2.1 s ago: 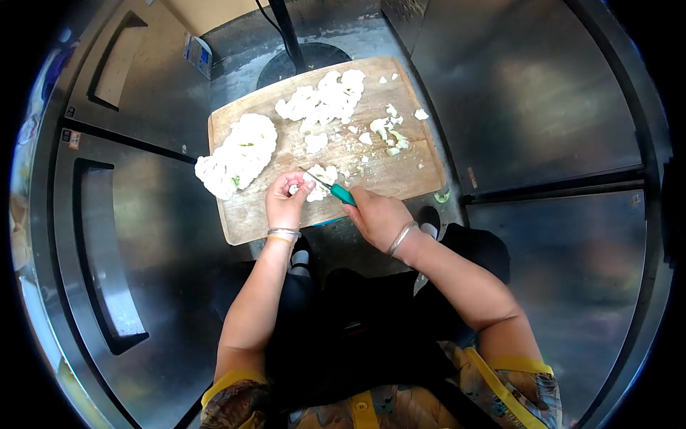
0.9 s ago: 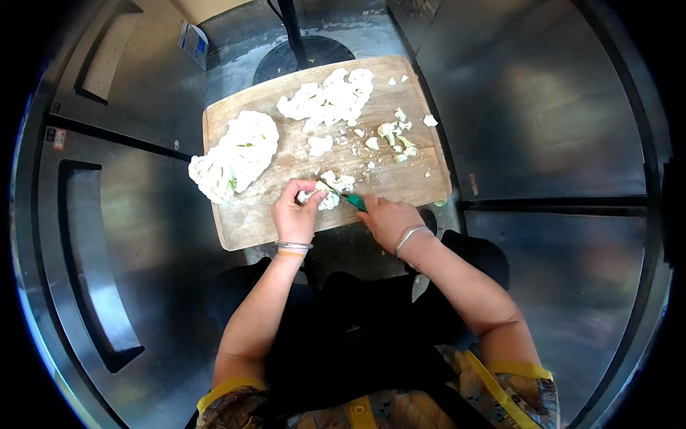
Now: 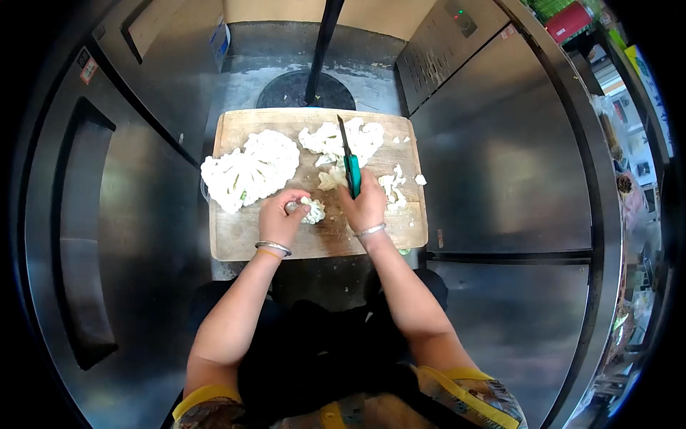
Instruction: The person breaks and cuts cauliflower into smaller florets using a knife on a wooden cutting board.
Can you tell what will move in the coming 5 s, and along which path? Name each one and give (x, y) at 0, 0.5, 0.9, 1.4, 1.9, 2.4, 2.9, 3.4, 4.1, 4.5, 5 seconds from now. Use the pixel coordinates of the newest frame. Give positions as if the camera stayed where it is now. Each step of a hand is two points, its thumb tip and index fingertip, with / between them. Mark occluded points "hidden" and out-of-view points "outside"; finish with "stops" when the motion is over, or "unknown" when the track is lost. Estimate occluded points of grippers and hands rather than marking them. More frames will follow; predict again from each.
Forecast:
green utility knife: (352, 167) (350, 182) (343, 195) (343, 222) (345, 229) (345, 227) (342, 227) (339, 183) (325, 124) (372, 181) (389, 182)
cauliflower floret: (312, 210) (314, 213) (311, 211) (315, 217) (324, 213) (325, 213) (323, 213) (314, 215) (307, 207) (310, 211) (329, 210)
left hand: (306, 207)/(305, 197) (306, 215)/(306, 204) (307, 218)/(303, 204) (306, 221)/(305, 209) (318, 213)/(313, 209) (318, 210)/(314, 207) (319, 210)/(314, 207) (309, 211)/(305, 203) (305, 202)/(298, 193) (308, 207)/(299, 197) (330, 205)/(306, 162)
right hand: (342, 187)/(352, 176) (339, 198)/(341, 189) (339, 215)/(341, 209) (346, 239)/(354, 237) (349, 249)/(360, 243) (350, 246)/(360, 243) (351, 242)/(360, 239) (326, 209)/(340, 190) (324, 143)/(331, 134) (360, 195)/(361, 190) (381, 200)/(380, 192)

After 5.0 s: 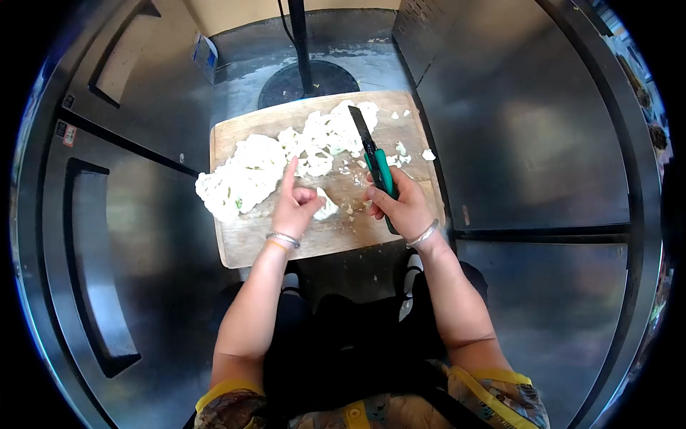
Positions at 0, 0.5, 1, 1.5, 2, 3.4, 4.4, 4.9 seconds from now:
green utility knife: (376, 166) (383, 215) (374, 229) (380, 187) (377, 185) (381, 185) (375, 187) (364, 197)
cauliflower floret: (325, 205) (343, 219) (340, 219) (352, 222) (352, 223) (359, 210) (357, 210) (346, 217)
left hand: (324, 199)/(293, 159) (340, 220)/(339, 208) (340, 216)/(335, 208) (364, 226)/(356, 207) (350, 214)/(346, 195) (340, 198)/(354, 200) (347, 204)/(346, 202) (348, 213)/(343, 208)
right hand: (370, 189)/(370, 179) (386, 232)/(394, 234) (379, 250)/(388, 244) (366, 211)/(374, 204) (364, 210)/(369, 195) (363, 209)/(372, 202) (360, 218)/(369, 210) (366, 222)/(373, 208)

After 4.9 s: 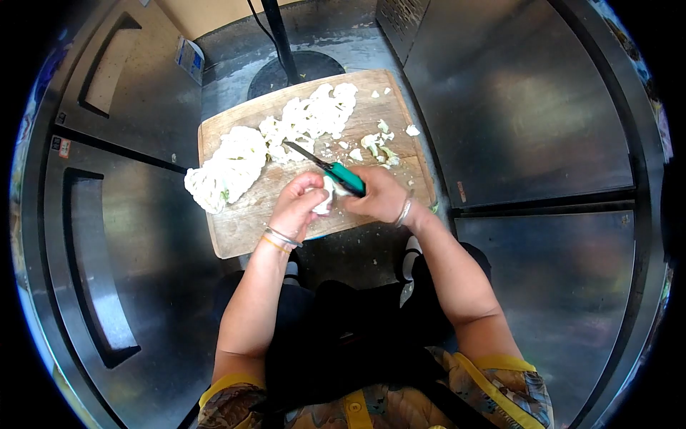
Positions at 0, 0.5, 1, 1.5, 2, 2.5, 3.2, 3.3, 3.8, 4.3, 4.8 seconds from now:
green utility knife: (340, 175) (375, 136) (357, 183) (383, 176) (381, 142) (371, 140) (263, 197) (253, 199) (218, 193) (210, 191) (215, 172)
cauliflower floret: (324, 196) (303, 176) (308, 175) (305, 173) (292, 139) hidden hidden hidden hidden hidden hidden
branched cauliflower floret: hidden hidden hidden hidden hidden hidden hidden hidden (202, 184) (200, 184) (245, 187)
left hand: (325, 193)/(321, 188) (294, 163)/(312, 162) (325, 176)/(309, 165) (313, 169)/(300, 160) (297, 136)/(286, 125) (227, 153)/(217, 139) (198, 187)/(190, 170) (200, 190)/(196, 176) (206, 187)/(197, 178) (200, 190)/(197, 180) (162, 189)/(166, 175)
right hand: (344, 200)/(351, 186) (368, 155)/(384, 155) (359, 197)/(373, 189) (385, 193)/(398, 186) (366, 153)/(367, 154) (356, 151)/(357, 152) (265, 216)/(275, 211) (255, 216)/(265, 213) (220, 207)/(234, 196) (220, 204)/(232, 209) (206, 182)/(218, 181)

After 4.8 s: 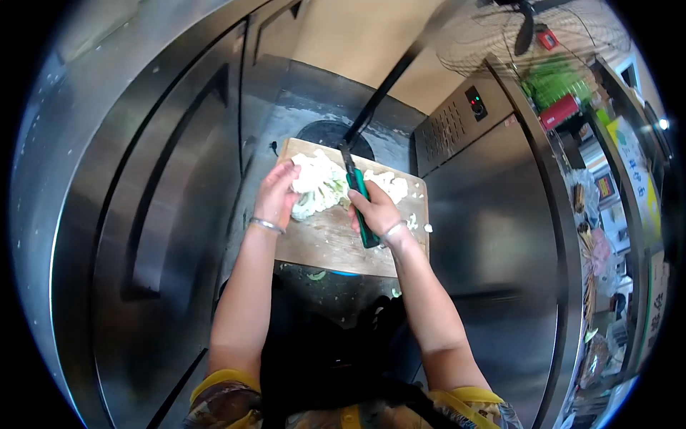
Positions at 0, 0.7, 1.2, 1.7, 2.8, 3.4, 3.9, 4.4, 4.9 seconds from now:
green utility knife: (358, 191) (397, 237) (388, 259) (387, 258) (394, 256) (391, 223) (402, 225) (400, 231) (425, 229)
branched cauliflower floret: (329, 210) (371, 240) (373, 242) (373, 243) (365, 240) (353, 234) (362, 242) (374, 245) (385, 247)
long-stemmed cauliflower piece: hidden hidden hidden hidden (382, 237) (376, 226) (385, 233) (388, 243) (410, 235)
left hand: (297, 169)/(300, 161) (369, 242)/(369, 231) (370, 243)/(367, 235) (368, 243)/(366, 236) (364, 236)/(362, 227) (354, 222)/(353, 217) (372, 229)/(368, 226) (384, 236)/(382, 235) (401, 231)/(401, 228)
right hand: (349, 192)/(350, 197) (393, 245)/(394, 246) (388, 272)/(395, 269) (386, 272)/(394, 271) (393, 268)/(400, 265) (381, 234)/(389, 232) (392, 231)/(392, 232) (393, 245)/(394, 242) (419, 238)/(414, 231)

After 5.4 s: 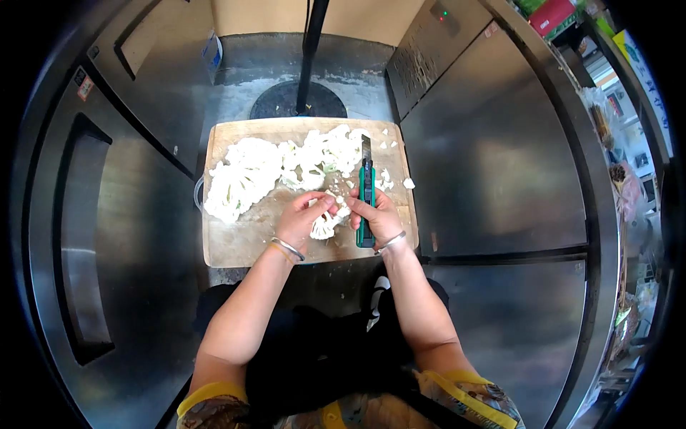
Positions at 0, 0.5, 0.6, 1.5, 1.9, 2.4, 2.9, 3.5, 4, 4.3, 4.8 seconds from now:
green utility knife: (367, 189) (343, 131) (374, 147) (350, 208) (360, 205) (355, 202) (353, 206) (342, 231) (338, 231) (339, 234) (336, 236)
branched cauliflower floret: (323, 224) (308, 201) (311, 200) (325, 212) (336, 207) (337, 211) (322, 212) stops
left hand: (330, 199)/(333, 198) (300, 193)/(304, 179) (303, 194)/(305, 182) (319, 211)/(314, 201) (332, 218)/(329, 203) (328, 212)/(328, 205) (320, 214)/(318, 204) (316, 217)/(310, 210) stops
right hand: (348, 200)/(352, 194) (329, 148)/(337, 143) (355, 151)/(361, 147) (337, 227)/(342, 212) (346, 216)/(349, 212) (340, 225)/(348, 208) (348, 226)/(357, 210) (347, 249)/(358, 245) (341, 250)/(353, 246) stops

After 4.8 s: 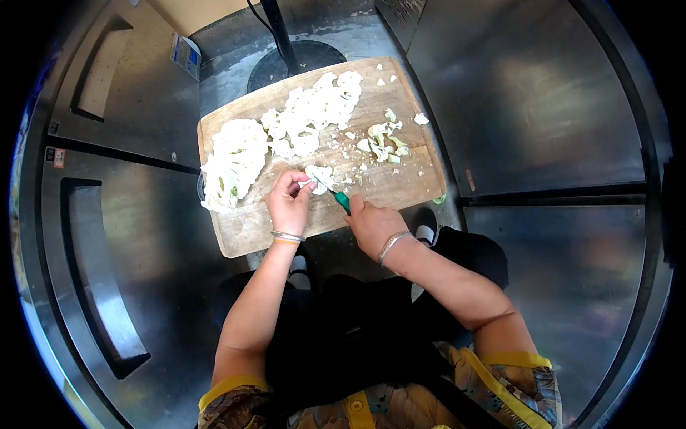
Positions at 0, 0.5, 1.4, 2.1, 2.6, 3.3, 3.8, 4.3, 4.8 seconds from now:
green utility knife: (341, 199) (347, 196) (354, 146) (369, 157) (369, 163) (379, 155) (369, 136) (357, 138) (350, 161)
branched cauliflower floret: (318, 180) (318, 179) (305, 186) (337, 182) (328, 176) (295, 168) (323, 161) (303, 154) (309, 159)
small cauliflower floret: hidden hidden (330, 175) (358, 188) (340, 172) (317, 157) (339, 137) hidden hidden
left hand: (312, 184)/(306, 179) (312, 183)/(306, 176) (321, 170)/(317, 163) (352, 177)/(353, 173) (339, 170)/(335, 163) (312, 153)/(312, 145) (334, 145)/(329, 136) (299, 151)/(299, 128) (306, 154)/(302, 139)
right hand: (348, 219)/(360, 211) (356, 213)/(368, 205) (342, 168)/(354, 160) (360, 182)/(368, 170) (373, 180)/(380, 161) (378, 181)/(386, 170) (350, 141)/(355, 137) (343, 143)/(345, 139) (352, 175)/(360, 157)

